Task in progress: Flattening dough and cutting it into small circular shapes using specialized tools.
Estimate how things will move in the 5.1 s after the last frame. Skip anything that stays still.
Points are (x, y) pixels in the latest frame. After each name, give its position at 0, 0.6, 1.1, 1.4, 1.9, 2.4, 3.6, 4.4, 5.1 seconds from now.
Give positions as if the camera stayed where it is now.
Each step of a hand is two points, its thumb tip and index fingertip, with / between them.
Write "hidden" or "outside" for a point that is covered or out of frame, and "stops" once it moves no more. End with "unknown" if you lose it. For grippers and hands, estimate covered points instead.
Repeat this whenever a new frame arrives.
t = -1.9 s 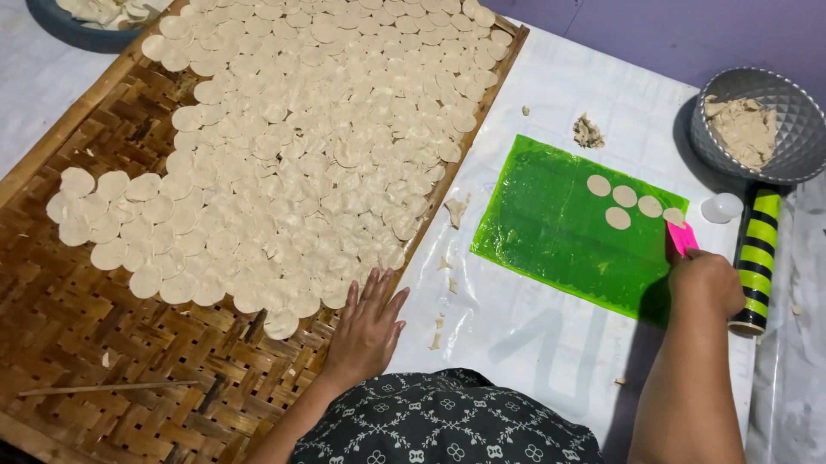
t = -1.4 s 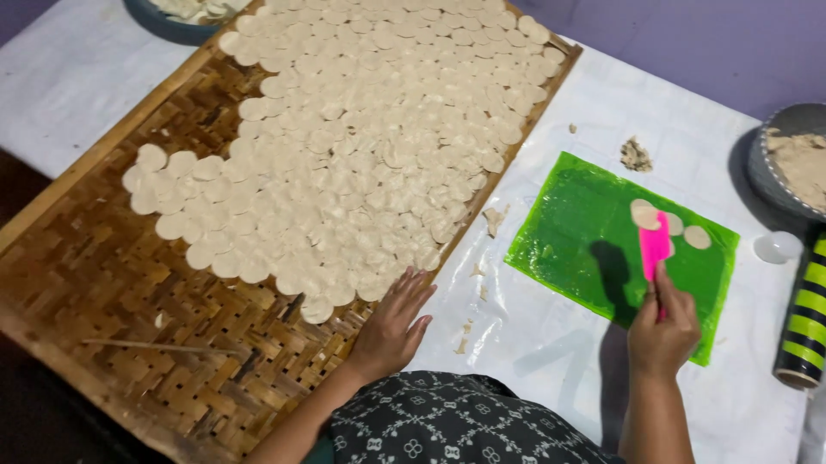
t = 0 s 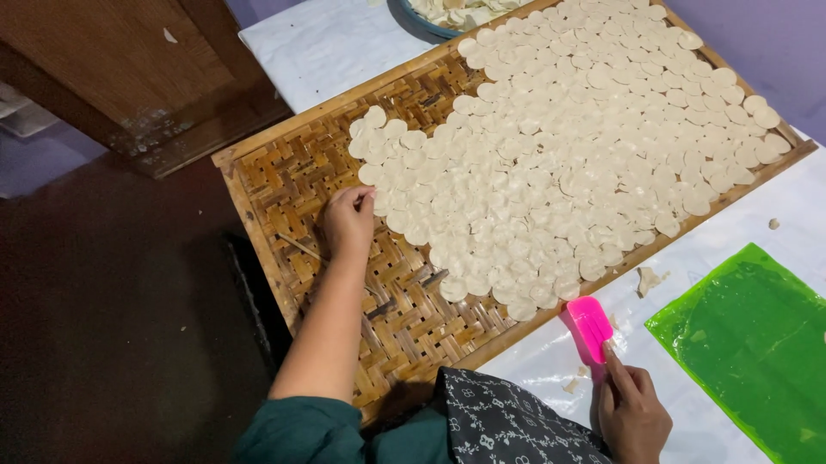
pink spatula: (594, 333) (591, 334) (707, 361) outside outside (753, 362) (580, 330) (652, 340) outside
round dough disc: outside outside outside outside outside (754, 321) (356, 169) hidden hidden
left hand: (371, 192)/(369, 191) (454, 230)/(443, 199) (541, 339)/(550, 296) (541, 336)/(551, 296) (539, 333)/(544, 297) (549, 318)/(552, 288) (350, 168)/(350, 163) (372, 184)/(351, 152) (519, 340)/(524, 296)
right hand: (602, 376)/(606, 348) (599, 374)/(604, 349) (707, 405)/(718, 382) outside outside (746, 408)/(759, 384) (601, 382)/(595, 344) (661, 386)/(665, 359) outside

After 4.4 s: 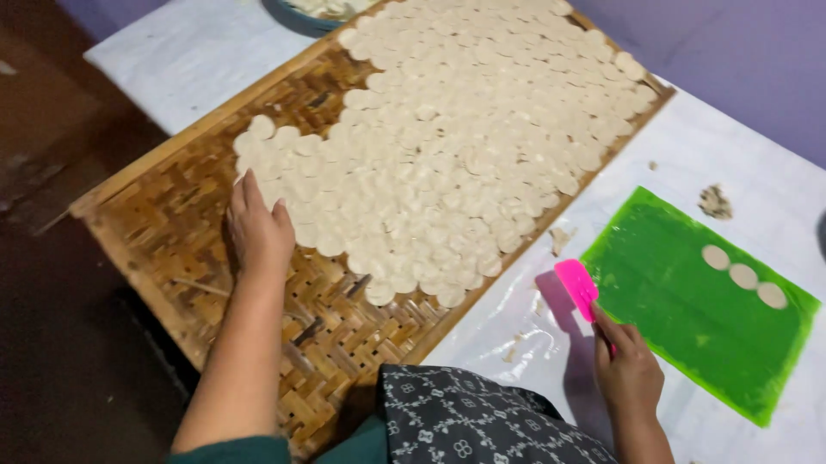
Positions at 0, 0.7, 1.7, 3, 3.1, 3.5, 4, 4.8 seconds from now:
pink spatula: (581, 291) (771, 342) (790, 306) (496, 295) (495, 295) (494, 294) (491, 295) (577, 277)
round dough disc: (772, 295) (772, 295) (783, 273) (264, 200) (237, 186) (241, 171) (239, 174) (230, 173)
left hand: (279, 201)/(247, 171) (463, 323)/(458, 280) (465, 324)/(461, 286) (270, 203)/(270, 198) (234, 187)/(234, 183) (236, 173)/(242, 172) (231, 167)/(221, 181) (391, 247)/(372, 207)
right hand: (596, 332)/(594, 307) (783, 376)/(776, 357) (780, 339)/(786, 322) (528, 330)/(512, 303) (526, 331)/(512, 302) (526, 328)/(512, 301) (524, 329)/(510, 302) (592, 315)/(590, 296)

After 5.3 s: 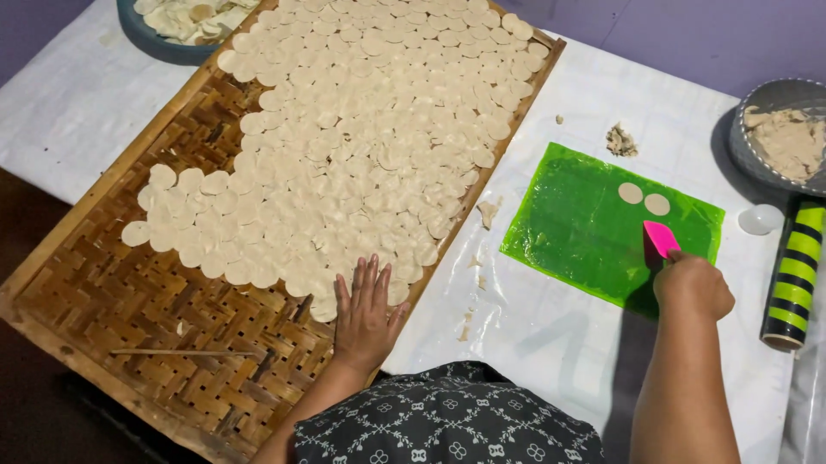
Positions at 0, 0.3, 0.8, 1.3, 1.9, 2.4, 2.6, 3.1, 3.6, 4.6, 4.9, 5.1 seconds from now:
pink spatula: (663, 241) (671, 235) (665, 219) (425, 279) (413, 288) (416, 287) (422, 284) (567, 230) (643, 216) (435, 268) (387, 305) (382, 305)
round dough disc: (657, 204) (657, 204) (652, 194) (403, 266) (335, 296) (270, 280) (270, 279) hidden hidden hidden hidden hidden
round dough disc: (630, 193) (630, 193) (630, 193) (630, 193) (630, 193) (630, 193) (630, 193) (630, 193) (630, 193) (416, 254) (375, 293) (362, 292)
left hand: (406, 303)/(384, 264) (404, 305)/(382, 266) (403, 310)/(390, 274) (382, 254)/(402, 261) (331, 300)/(332, 296) (279, 294)/(270, 277) (278, 296)/(259, 275) (324, 297)/(313, 276) (365, 305)/(364, 281) (368, 265)/(394, 267) (368, 282)/(373, 280) (355, 288)/(357, 285)
right hand: (677, 268)/(671, 255) (685, 262)/(692, 261) (665, 251)/(666, 237) (473, 302)/(449, 284) (462, 312)/(443, 287) (466, 312)/(448, 289) (473, 312)/(454, 289) (585, 259)/(583, 242) (657, 241)/(663, 242) (481, 291)/(458, 273) (451, 321)/(417, 301) (446, 321)/(412, 301)

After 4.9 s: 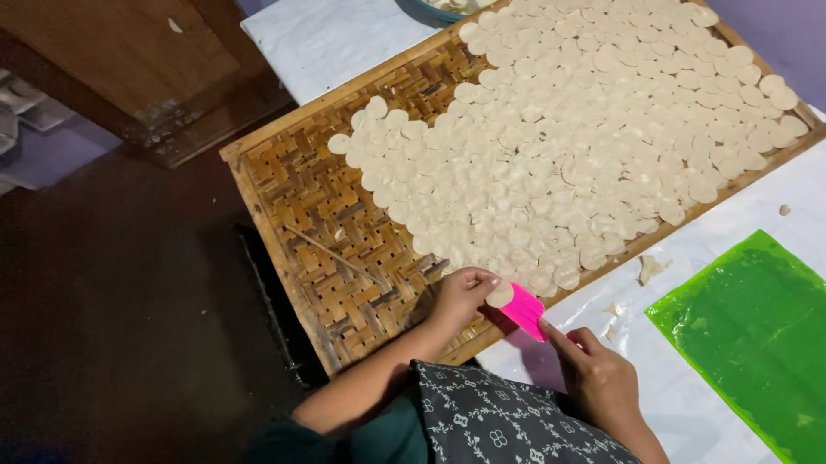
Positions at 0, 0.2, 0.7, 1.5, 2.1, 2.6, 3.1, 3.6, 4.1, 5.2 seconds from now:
pink spatula: (525, 312) (522, 310) (536, 313) (720, 402) outside outside outside outside outside outside
round dough disc: (499, 294) (487, 287) (439, 260) hidden hidden hidden hidden hidden hidden hidden
lump of dough scraps: outside outside outside outside outside outside (811, 319) (819, 336) stops
small flat dough scrap: (650, 268) (650, 268) (650, 268) (650, 268) (650, 268) (650, 268) (726, 271) outside outside outside
left hand: (495, 281)/(499, 281) (484, 280)/(487, 278) (446, 261)/(445, 257) (577, 332)/(591, 312) (650, 343)/(664, 330) (659, 333)/(667, 309) (741, 326)/(751, 289) (796, 323)/(806, 305) (816, 343)/outside (823, 349)/outside
right hand: (566, 358)/(543, 322) (562, 356)/(539, 320) (570, 356)/(555, 325) (709, 452)/(714, 421) outside outside outside outside outside outside

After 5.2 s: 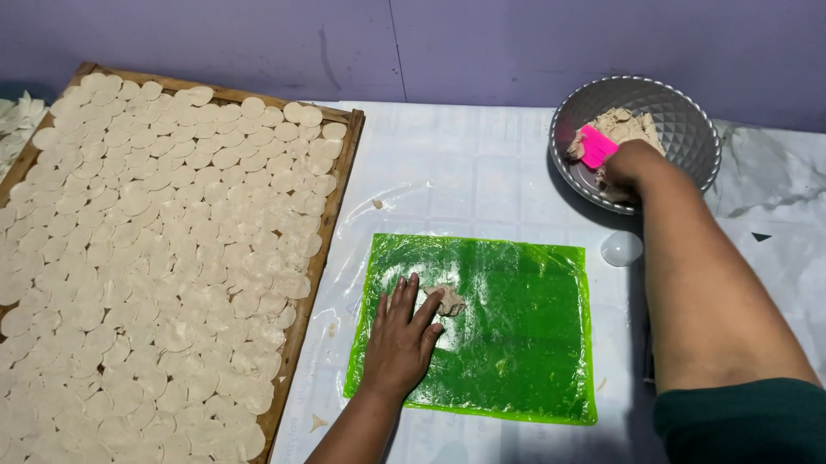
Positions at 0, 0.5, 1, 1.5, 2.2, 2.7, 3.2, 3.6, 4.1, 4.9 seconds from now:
pink spatula: (599, 150) (609, 153) (479, 307) (682, 347) (797, 456) stops
green and black striped rolling pin: (663, 295) (663, 295) (663, 295) (663, 295) (662, 284) (464, 335) (472, 286) (471, 293) (460, 336) (466, 330)
lump of dough scraps: (447, 300) (447, 300) (442, 304) (450, 311) (466, 325) (450, 377) stops
small chunk of dough: (577, 147) (582, 140) (464, 308) hidden hidden hidden hidden hidden hidden hidden
left hand: (442, 324)/(439, 291) (440, 322)/(437, 289) (442, 322)/(432, 283) (474, 307)/(485, 277) (475, 321)/(447, 268) (410, 296)/(383, 248) (433, 247)/(413, 213) (430, 263)/(410, 223) (417, 369)/(412, 336) (425, 364)/(422, 325)
right hand: (610, 177)/(619, 175) (624, 157)/(617, 172) (508, 344)/(498, 322) (683, 395)/(687, 349) (635, 341)/(692, 322) (529, 401)/(524, 345) (489, 258)/(502, 235) (496, 269)/(502, 241) (499, 330)/(506, 306) (496, 343)/(510, 337)

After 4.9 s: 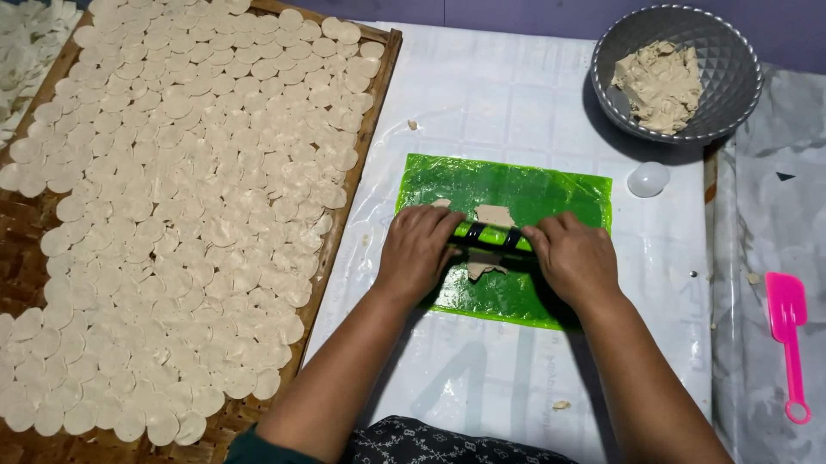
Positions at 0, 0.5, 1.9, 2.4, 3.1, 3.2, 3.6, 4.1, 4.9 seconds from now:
green and black striped rolling pin: (492, 237) (488, 226) (481, 270) (500, 225) (489, 249) (488, 256) (488, 246) (497, 233) (488, 266)
left hand: (459, 251)/(460, 212) (448, 200)/(442, 170) (442, 270)/(435, 234) (467, 184)/(457, 158) (455, 234)/(451, 207) (453, 249)/(449, 221) (462, 227)/(452, 200) (465, 201)/(459, 171) (450, 272)/(458, 241)
right hand: (525, 235)/(537, 235) (520, 203)/(545, 173) (511, 276)/(551, 239) (529, 187)/(550, 161) (521, 235)/(544, 206) (518, 250)/(543, 219) (513, 233)/(544, 198) (523, 203)/(540, 177) (532, 297)/(530, 254)

